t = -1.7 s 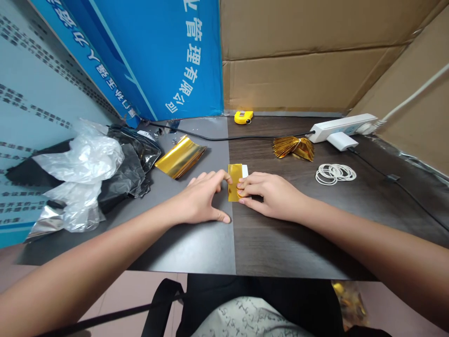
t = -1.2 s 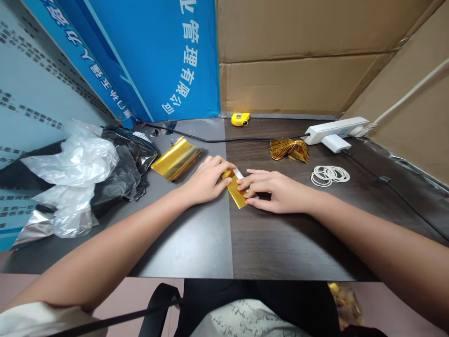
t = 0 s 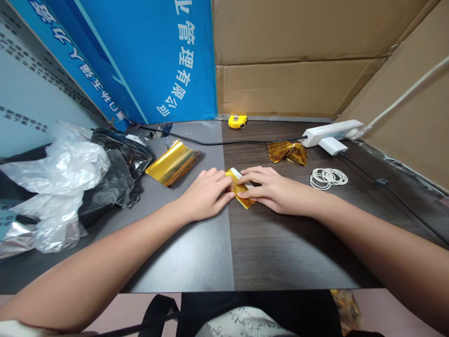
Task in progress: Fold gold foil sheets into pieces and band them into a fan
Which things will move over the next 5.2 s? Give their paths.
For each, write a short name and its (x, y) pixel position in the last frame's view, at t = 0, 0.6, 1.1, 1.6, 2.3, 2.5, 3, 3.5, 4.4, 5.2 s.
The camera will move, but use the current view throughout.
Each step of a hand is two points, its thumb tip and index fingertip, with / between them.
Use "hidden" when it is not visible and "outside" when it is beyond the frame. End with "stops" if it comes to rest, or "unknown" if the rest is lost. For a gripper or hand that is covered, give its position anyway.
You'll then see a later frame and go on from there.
gold foil sheet with white edge: (239, 188) (241, 198) (241, 205) (246, 210) stops
left hand: (235, 193)/(228, 194) (231, 192)/(226, 189) (229, 192)/(227, 192) (230, 195)/(230, 196) (231, 200)/(238, 201) (232, 201)/(239, 201) (229, 202)/(234, 204) stops
right hand: (251, 196)/(237, 199) (243, 194)/(249, 195) (245, 199)/(245, 201) (247, 201)/(246, 204) (248, 200)/(242, 198) (247, 199)/(241, 203) (244, 201)/(242, 207) (247, 204)/(234, 207) (250, 209)/(234, 210) (249, 208)/(235, 210)

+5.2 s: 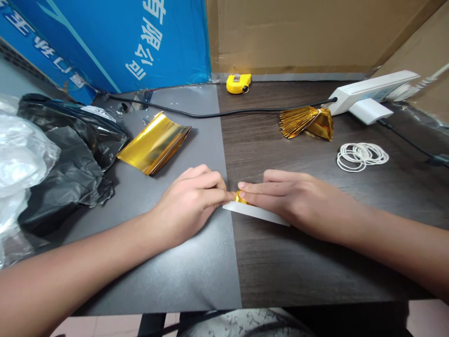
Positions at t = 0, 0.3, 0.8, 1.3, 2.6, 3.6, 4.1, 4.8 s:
gold foil sheet with white edge: (253, 206) (252, 206) (253, 206) (257, 202) (254, 206) (256, 214) (224, 218) (252, 261)
left hand: (228, 196)/(237, 200) (227, 196)/(237, 200) (220, 194)/(232, 205) (230, 208)/(235, 204) (218, 196)/(231, 207) (211, 193)/(224, 200) (214, 185)/(232, 180) outside/(232, 332)

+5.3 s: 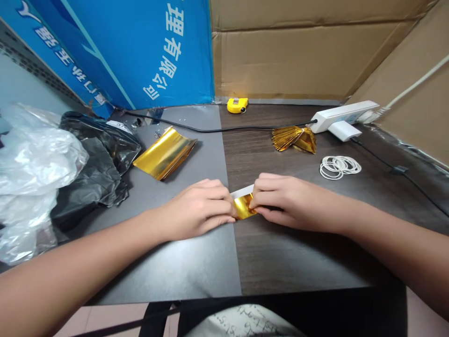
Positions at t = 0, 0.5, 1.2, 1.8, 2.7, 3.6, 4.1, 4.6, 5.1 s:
gold foil sheet with white edge: (241, 204) (235, 199) (235, 200) (235, 199) (234, 200) (235, 199) (232, 199) (239, 200) (241, 198)
left hand: (236, 220)/(236, 220) (236, 210)/(227, 209) (229, 201)/(217, 207) (228, 200)/(217, 208) (228, 202)/(217, 207) (230, 202)/(215, 207) (216, 208)/(203, 208) (230, 230)/(229, 215) (232, 231)/(226, 219)
right hand: (258, 206)/(260, 215) (238, 213)/(246, 219) (240, 207)/(253, 217) (241, 206)/(252, 217) (241, 207)/(252, 217) (239, 205)/(240, 214) (238, 207)/(241, 215) (246, 214)/(239, 217) (256, 227)/(243, 225)

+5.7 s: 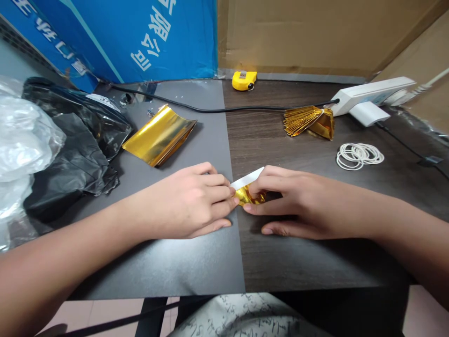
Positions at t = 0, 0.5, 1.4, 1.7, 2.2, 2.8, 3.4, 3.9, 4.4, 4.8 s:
gold foil sheet with white edge: (248, 189) (244, 181) (238, 252) (247, 237) (243, 201) stops
left hand: (233, 224)/(236, 207) (234, 213)/(233, 210) (257, 297)/(228, 296) (255, 268)/(231, 266) (245, 232)/(243, 232) (245, 231)/(242, 233) (240, 229)/(242, 232) (242, 229)/(241, 232) (245, 234)/(242, 231) (244, 230)/(242, 234)
right hand: (263, 230)/(244, 215) (261, 206)/(250, 203) (256, 281)/(270, 275) (252, 257)/(260, 252) (255, 227)/(250, 232) (266, 237)/(253, 243) (267, 238)/(247, 244) (269, 240)/(254, 247) stops

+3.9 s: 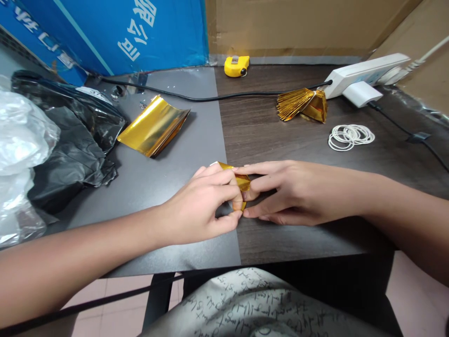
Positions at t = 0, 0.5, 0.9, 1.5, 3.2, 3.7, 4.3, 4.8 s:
gold foil sheet with white edge: (239, 186) (240, 186) (240, 186) (240, 187) (237, 187) (236, 180) (236, 173) (233, 172)
left hand: (237, 210)/(236, 213) (240, 214)/(237, 212) (238, 211)/(237, 215) (235, 210)/(236, 215) (232, 194)/(223, 200) (219, 177)/(217, 180) (236, 186)/(222, 186) (235, 186)/(241, 161)
right hand: (261, 217)/(248, 225) (261, 216)/(244, 223) (261, 215)/(246, 224) (262, 217)/(246, 223) (258, 220)/(246, 220) (274, 221)/(261, 199) (252, 170)/(241, 151) (252, 166)/(240, 151)

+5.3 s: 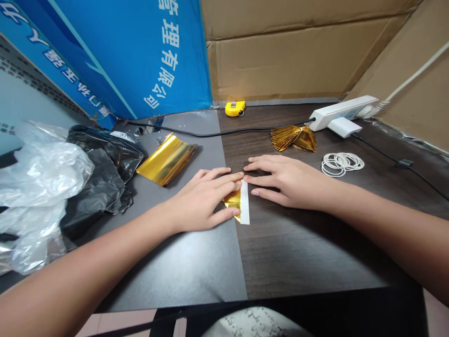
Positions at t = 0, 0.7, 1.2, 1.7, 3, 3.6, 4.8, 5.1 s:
gold foil sheet with white edge: (238, 199) (239, 230) (243, 250) (236, 228) (239, 232) (239, 230) (239, 229) (236, 227)
left hand: (239, 212)/(241, 189) (239, 241)/(244, 216) (245, 262)/(251, 235) (241, 246)/(244, 216) (242, 250)/(242, 217) (243, 249)/(244, 213) (231, 255)/(249, 217) (226, 246)/(239, 210)
right hand: (253, 190)/(243, 179) (262, 299)/(257, 253) (253, 277)/(273, 285) (248, 252)/(252, 256) (247, 251)/(259, 259) (250, 245)/(257, 258) (263, 217)/(257, 220) (265, 225)/(262, 227)

